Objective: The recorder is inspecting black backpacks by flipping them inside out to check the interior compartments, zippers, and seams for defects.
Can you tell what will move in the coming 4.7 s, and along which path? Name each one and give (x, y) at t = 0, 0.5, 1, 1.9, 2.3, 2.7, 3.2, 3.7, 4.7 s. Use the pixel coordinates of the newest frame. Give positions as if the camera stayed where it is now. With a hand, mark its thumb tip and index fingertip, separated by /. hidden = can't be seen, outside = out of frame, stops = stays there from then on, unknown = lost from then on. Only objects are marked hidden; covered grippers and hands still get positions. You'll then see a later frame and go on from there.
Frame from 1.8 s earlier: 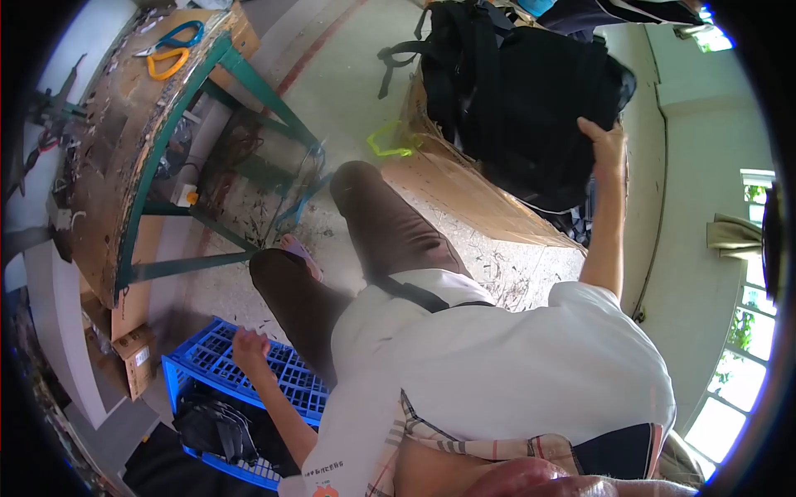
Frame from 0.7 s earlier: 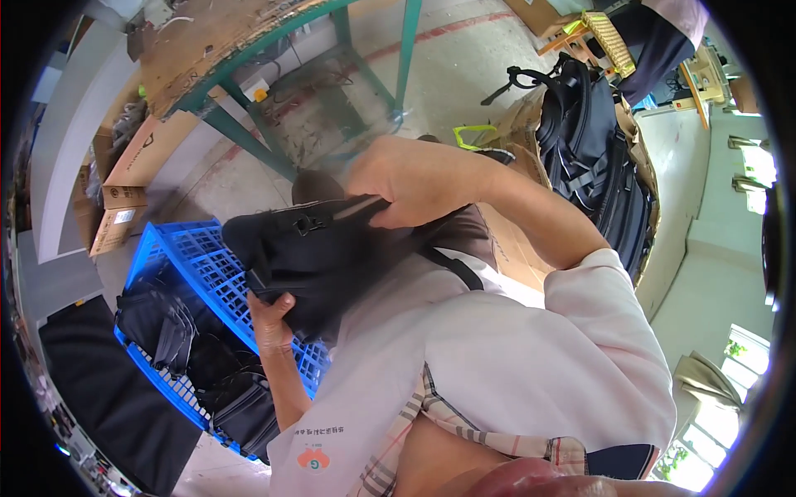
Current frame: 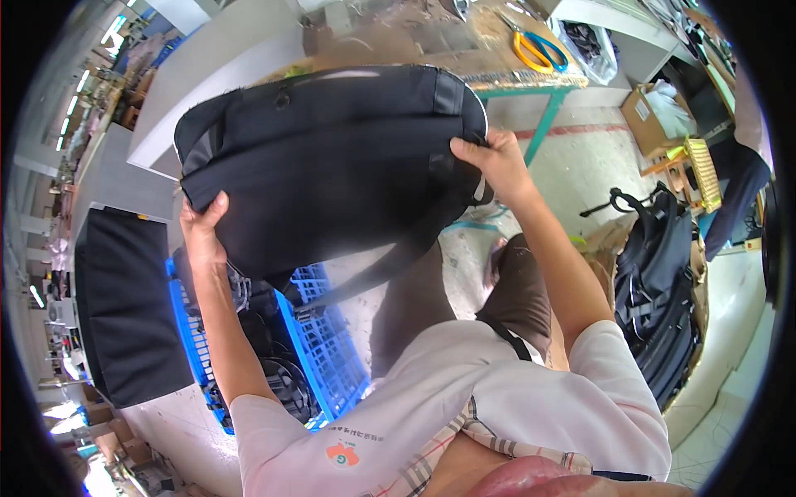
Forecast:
black backpack panel with beige lining: (333, 171) (321, 92) (357, 123) (380, 119) (394, 103) (335, 185) (310, 200) (400, 146) (402, 116)
left hand: (227, 194)/(209, 174) (216, 91)/(200, 75) (238, 130)/(211, 102) (281, 90)/(285, 88) (303, 71)/(305, 70) (255, 196)/(242, 169) (233, 200)/(179, 189) (282, 119)/(276, 105) (289, 91)/(280, 87)
right hand: (452, 147)/(449, 144) (443, 71)/(442, 75) (489, 103)/(481, 98) (450, 105)/(445, 106) (463, 88)/(457, 91) (423, 165)/(460, 117) (395, 223)/(365, 182) (468, 106)/(462, 99) (458, 64)/(460, 65)

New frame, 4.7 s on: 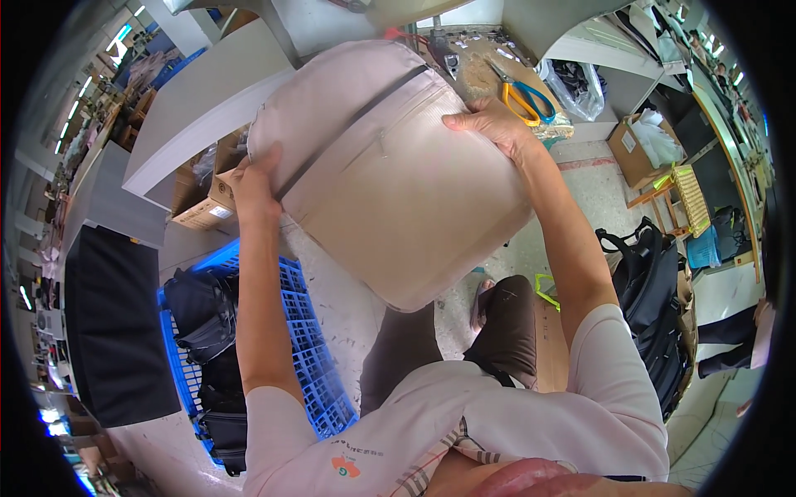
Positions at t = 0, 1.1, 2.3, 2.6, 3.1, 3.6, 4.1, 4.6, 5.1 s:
black backpack panel with beige lining: (388, 174) (298, 272) (405, 342) (370, 273) (366, 186) (379, 169) (368, 194) (296, 371) (193, 340)
left hand: (279, 145)/(270, 138) (240, 338)/(223, 300) (370, 325)/(335, 293) (278, 274)/(271, 253) (258, 143)/(253, 138) (279, 114)/(271, 108) (279, 152)/(257, 145) (299, 366)/(289, 349) (192, 388)/(181, 376)
right hand: (445, 120)/(447, 119) (444, 247)/(446, 228) (476, 279)/(465, 247) (481, 244)/(465, 220) (469, 132)/(466, 133) (476, 120)/(471, 125) (489, 156)/(486, 151) (362, 386)/(329, 372) (469, 305)/(466, 276)

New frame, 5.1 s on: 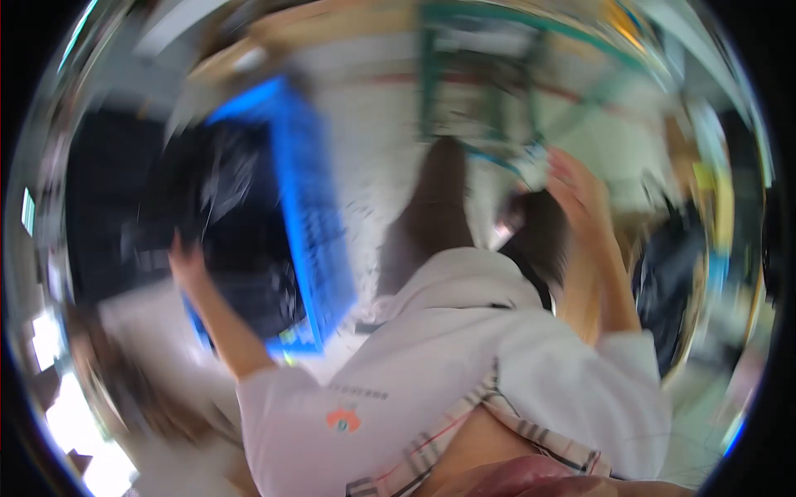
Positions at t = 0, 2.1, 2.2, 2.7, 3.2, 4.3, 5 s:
black backpack panel with beige lining: (199, 193) (233, 156) stops
black backpack panel with beige lining: hidden (479, 150) (521, 140) (389, 45) outside (536, 82) (482, 28)
left hand: (189, 246)/(178, 232) (360, 81)/(372, 74) (295, 102)/(309, 89) (288, 103)/(304, 79) (311, 33)/(324, 11) (391, 176)/(369, 130) outside
right hand: (551, 184)/(553, 153) (471, 384)/(457, 356) (541, 380)/(548, 309) (582, 109)/(548, 87) (548, 6)/(543, 7) (562, 83)/(572, 71) (562, 29)/(558, 27)

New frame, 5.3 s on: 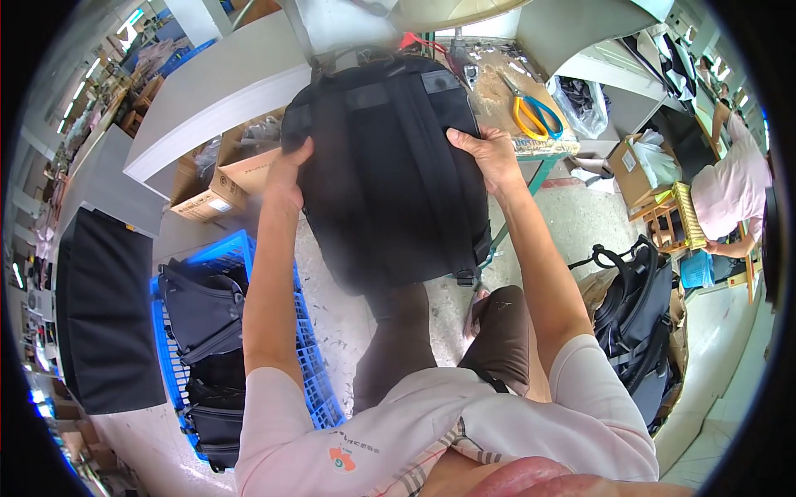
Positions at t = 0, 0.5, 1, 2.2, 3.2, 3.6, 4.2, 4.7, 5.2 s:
black backpack panel with beige lining: (392, 171) (364, 213) (315, 318) (414, 173) (406, 313) (263, 317) (387, 206) (380, 167) (387, 168)
left hand: (311, 139)/(312, 135) (298, 209)/(301, 197) (257, 336)/(262, 292) (312, 104)/(306, 106) (344, 270)/(341, 232) (177, 382)/(165, 354) (305, 236)/(275, 197) (326, 215)/(304, 183) (352, 225)/(332, 188)
right hand: (450, 134)/(450, 132) (444, 200)/(470, 167) (408, 321)/(391, 284) (480, 128)/(486, 130) (365, 252)/(363, 232) (404, 398)/(386, 350) (496, 154)/(490, 147) (494, 129)/(491, 126) (519, 147)/(516, 134)

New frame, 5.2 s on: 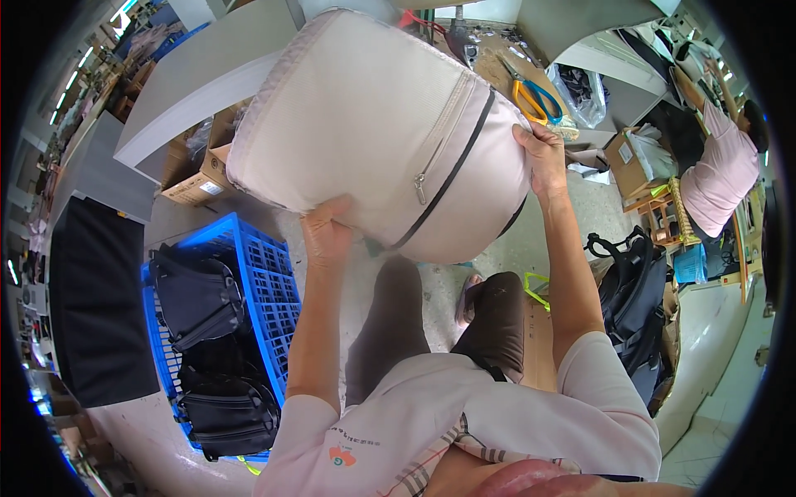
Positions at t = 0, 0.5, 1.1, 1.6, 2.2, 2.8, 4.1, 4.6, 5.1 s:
black backpack panel with beige lining: (379, 137) (293, 266) (153, 337) (196, 288) stops
black backpack panel with beige lining: hidden hidden hidden (633, 395) (617, 402) (568, 385) (323, 131) (428, 184) (383, 175)
left hand: (344, 204)/(323, 167) (257, 293)/(254, 270) (114, 344)/(106, 341) (322, 273)/(313, 257) (367, 299)/(357, 280) (544, 259)/(550, 243) (211, 82)/(209, 74) (264, 323)/(270, 275) (284, 174)/(283, 156)
right hand: (515, 130)/(512, 117) (471, 157)/(465, 133) (379, 280)/(374, 265) (618, 403)/(620, 403) (601, 433)/(599, 445) (605, 451)/(612, 433) (443, 112)/(443, 115) (509, 171)/(506, 159) (472, 178)/(460, 156)

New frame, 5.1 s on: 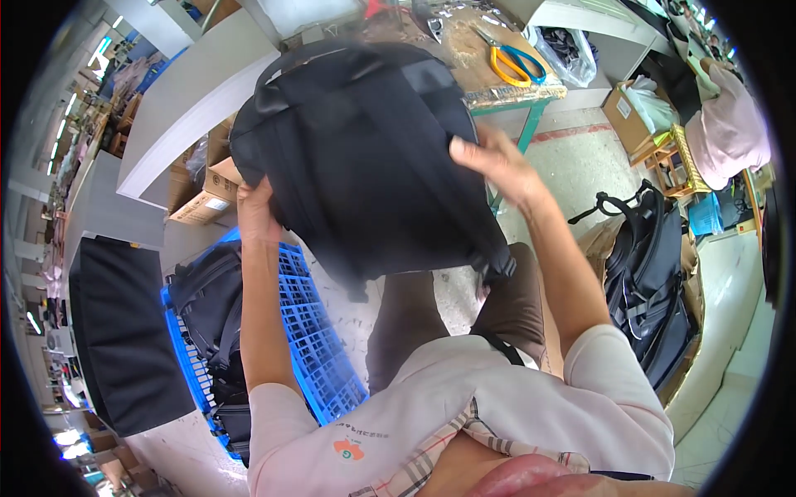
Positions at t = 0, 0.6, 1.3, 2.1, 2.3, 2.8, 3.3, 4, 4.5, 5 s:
black backpack panel with beige lining: (367, 159) (371, 134) (284, 265) (378, 183) (385, 158) (400, 152) (367, 258) (241, 255) (332, 130) (343, 122)
left hand: (274, 175)/(271, 158) (276, 117)/(278, 111) (210, 246)/(203, 235) (255, 167)/(249, 154) (260, 136)/(255, 127) (288, 110)/(281, 103) (333, 261)/(332, 209) (161, 339)/(166, 308) (254, 214)/(252, 190) (272, 186)/(269, 166)
right hand: (453, 146)/(443, 128) (421, 103)/(421, 98) (358, 233)/(376, 137) (452, 142)/(441, 136) (459, 110)/(455, 111) (479, 111)/(475, 116) (335, 242)/(324, 221) (385, 284)/(381, 270) (454, 103)/(456, 100) (457, 83)/(456, 76)

